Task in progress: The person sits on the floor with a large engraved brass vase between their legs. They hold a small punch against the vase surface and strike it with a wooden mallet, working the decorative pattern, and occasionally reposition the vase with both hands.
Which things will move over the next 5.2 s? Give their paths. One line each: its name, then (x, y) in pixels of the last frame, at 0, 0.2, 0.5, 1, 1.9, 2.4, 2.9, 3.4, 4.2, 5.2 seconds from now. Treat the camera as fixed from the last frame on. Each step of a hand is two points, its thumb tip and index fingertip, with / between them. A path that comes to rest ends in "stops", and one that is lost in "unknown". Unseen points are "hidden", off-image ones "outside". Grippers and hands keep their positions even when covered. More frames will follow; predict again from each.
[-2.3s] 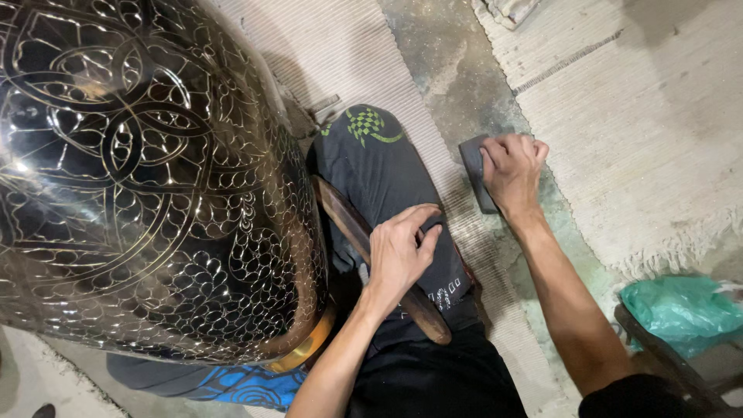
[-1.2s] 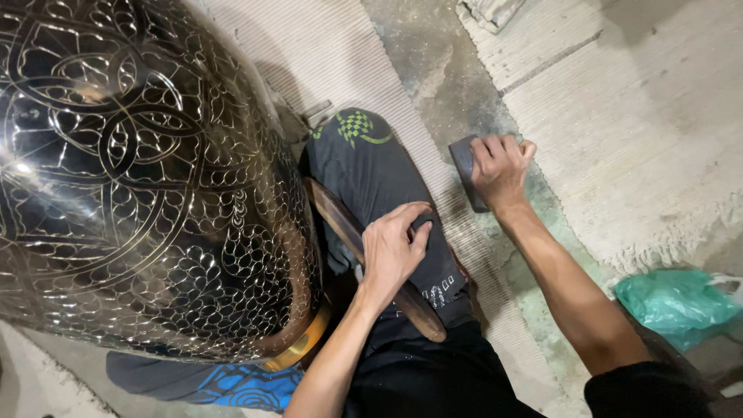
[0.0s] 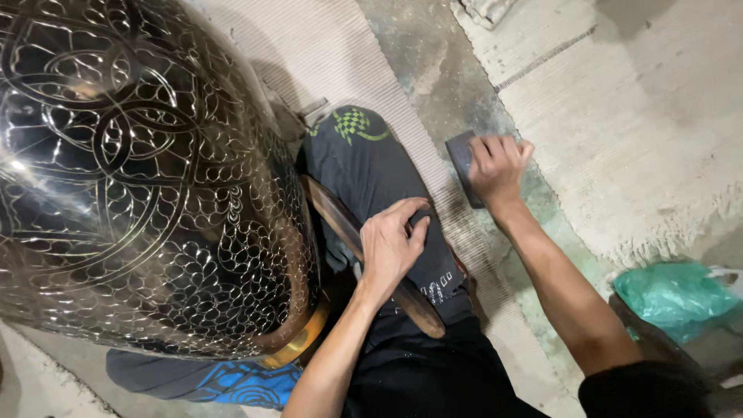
left hand: (425, 220)/(424, 206) (425, 218)/(424, 203) (424, 220)/(424, 207) (425, 218)/(425, 203) (424, 219)/(424, 205) (424, 216)/(424, 204) (425, 216)/(424, 203) (426, 218)/(426, 204) (333, 296)/(332, 289) (307, 358)/(298, 347)
right hand: (473, 140)/(469, 136) (474, 146)/(471, 144) (471, 139)/(468, 136) (475, 139)/(470, 137) (475, 143)/(472, 142) (479, 150)/(477, 147) (479, 146)/(475, 145) (478, 138)/(475, 134) (372, 267)/(360, 228) (347, 336)/(336, 281)

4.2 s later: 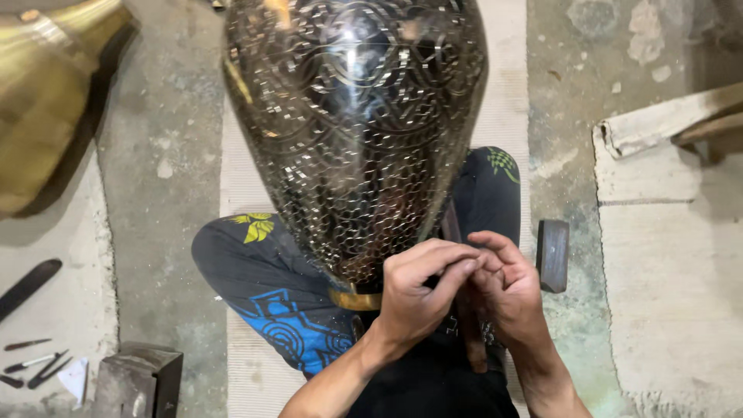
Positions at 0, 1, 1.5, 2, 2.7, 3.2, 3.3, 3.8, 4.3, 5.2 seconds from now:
flat dark wooden mallet: (464, 296) (464, 296) (464, 296) (464, 296) (464, 296) (464, 296) (464, 296) (466, 284) (530, 254) (527, 233)
small orange-handled punch: hidden hidden hidden (247, 186) (244, 176) (255, 169) (253, 167) (322, 132) (420, 121) (449, 163)
left hand: (469, 260)/(474, 253) (436, 292)/(437, 278) (435, 316)/(425, 308) (232, 185)/(250, 177) (247, 175)/(261, 175) (263, 170)/(274, 156) (259, 169)/(264, 157) (332, 152)/(330, 130) (422, 150)/(418, 118) (430, 174)/(466, 153)
right hand: (477, 267)/(474, 236) (453, 301)/(454, 258) (432, 277)/(431, 248) (524, 107)/(507, 89) (513, 31)/(468, 18) (509, 53)/(488, 26) (510, 83)/(490, 58) (453, 275)/(478, 245) (476, 287)/(487, 277) (504, 248)/(524, 231)

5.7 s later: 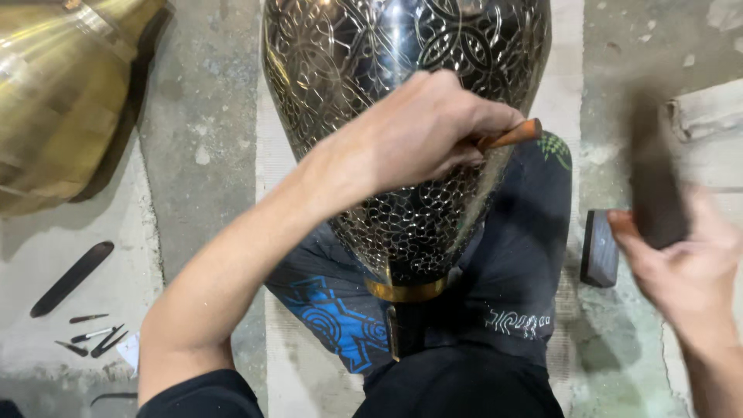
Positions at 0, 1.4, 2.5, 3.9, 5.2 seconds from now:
flat dark wooden mallet: (656, 172) (653, 171) (587, 266) (562, 112) (629, 244)
small orange-handled punch: (505, 137) (505, 143) (502, 192) (428, 139) (500, 178)
left hand: (486, 157)/(521, 125) (487, 162)/(525, 126) (481, 188)/(514, 185) (433, 155)/(425, 116) (470, 183)/(518, 169)
right hand: (617, 220)/(636, 215) (587, 227)/(618, 197) (532, 273)/(556, 264) (670, 139)/(656, 91) (549, 273)/(570, 253)

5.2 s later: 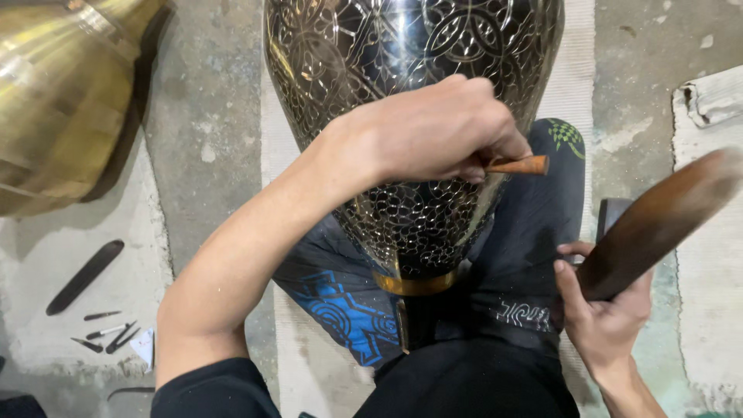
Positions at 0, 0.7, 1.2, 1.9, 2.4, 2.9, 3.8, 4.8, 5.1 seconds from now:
flat dark wooden mallet: (648, 232) (593, 218) (693, 105) (587, 108) (599, 172) (594, 199) (652, 172) (558, 129) (568, 113)
small orange-handled punch: (513, 166) (511, 170) (475, 132) (455, 137) (484, 146) (484, 152) (481, 156) (417, 160) (445, 144)
left hand: (482, 173)/(532, 156) (494, 174)/(521, 161) (471, 156)/(490, 111) (453, 153)/(456, 111) (479, 169)/(508, 125) (472, 175)/(506, 134) (471, 174)/(498, 141) (431, 170)/(424, 146) (446, 167)/(445, 126)
right hand: (563, 264)/(584, 243) (578, 249)/(612, 229) (648, 184)/(664, 123) (689, 158)/(652, 96) (629, 217)/(642, 182) (596, 243)/(619, 193) (632, 222)/(649, 175) (665, 138)/(619, 92) (668, 146)/(615, 96)

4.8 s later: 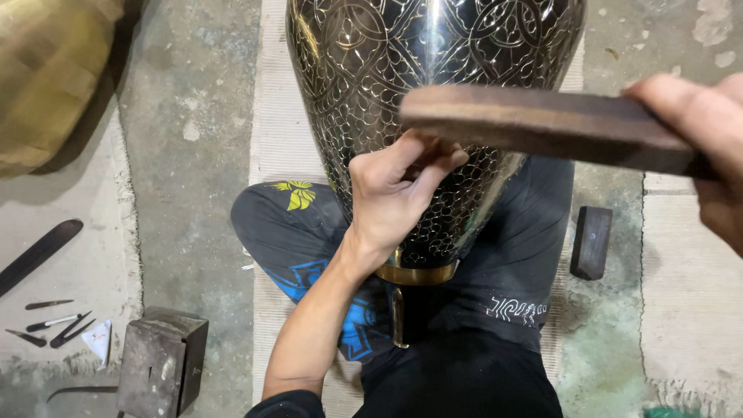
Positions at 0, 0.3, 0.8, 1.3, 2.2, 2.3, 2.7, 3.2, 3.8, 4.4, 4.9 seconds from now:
flat dark wooden mallet: (569, 128) (579, 114) (666, 154) (591, 243) (658, 111) (577, 137) (567, 88) (586, 108) (580, 168) (595, 213) (593, 163)
small orange-handled punch: (439, 145) (471, 130) (496, 141) (513, 178) (482, 143) (469, 143) (436, 149) (445, 146) (475, 150) (507, 171) (478, 156)
left hand: (451, 156)/(448, 131) (468, 154)/(474, 111) (487, 166)/(510, 127) (484, 191)/(524, 175) (473, 167)/(482, 131) (470, 161)/(475, 128) (443, 165)/(440, 149) (455, 163)/(447, 131) (475, 165)/(486, 128) (491, 184)/(517, 162) (474, 175)/(491, 139)
right hand: (667, 142)/(631, 95) (667, 150)/(627, 99) (628, 219)/(644, 171) (564, 262)/(593, 250) (662, 179)/(643, 138) (665, 169)/(642, 130) (640, 143)/(618, 90) (682, 143)/(637, 80) (652, 204)/(642, 159) (622, 256)/(621, 220) (664, 219)/(647, 153)

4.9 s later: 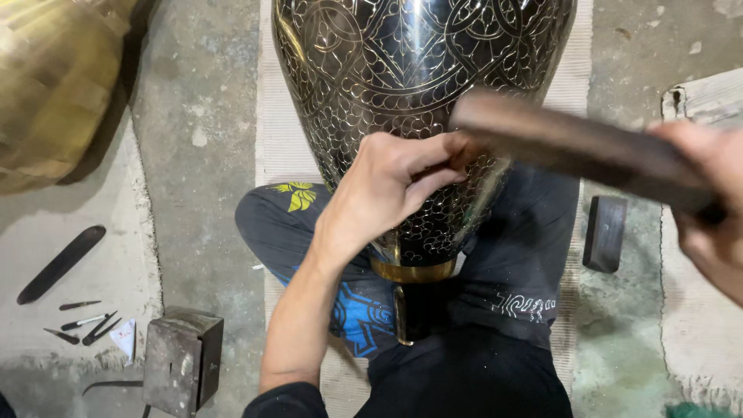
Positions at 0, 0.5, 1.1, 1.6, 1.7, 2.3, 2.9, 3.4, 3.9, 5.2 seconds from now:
flat dark wooden mallet: (592, 153) (519, 149) (604, 110) (566, 177) (573, 169) (655, 199) (583, 233) (545, 204) (573, 208) (607, 70)
small orange-handled punch: (464, 153) (412, 156) (357, 160) (508, 101) (508, 100) (525, 132) (518, 155) (529, 124) (526, 146) (449, 89)
left hand: (462, 172)/(475, 136) (428, 180)/(414, 173) (409, 144)/(395, 126) (492, 131)/(529, 68) (492, 131)/(530, 67) (492, 155)/(549, 118) (490, 160)/(534, 153) (500, 144)/(557, 110) (502, 151)/(553, 134) (450, 114)/(450, 79)
right hand: (669, 210)/(648, 141) (644, 143)/(603, 104) (673, 159)/(658, 103) (577, 227)/(588, 176) (595, 212)/(609, 174) (580, 234)/(607, 218) (551, 252)/(591, 234) (533, 245)/(566, 204) (566, 232)/(612, 214) (675, 105)/(652, 49)

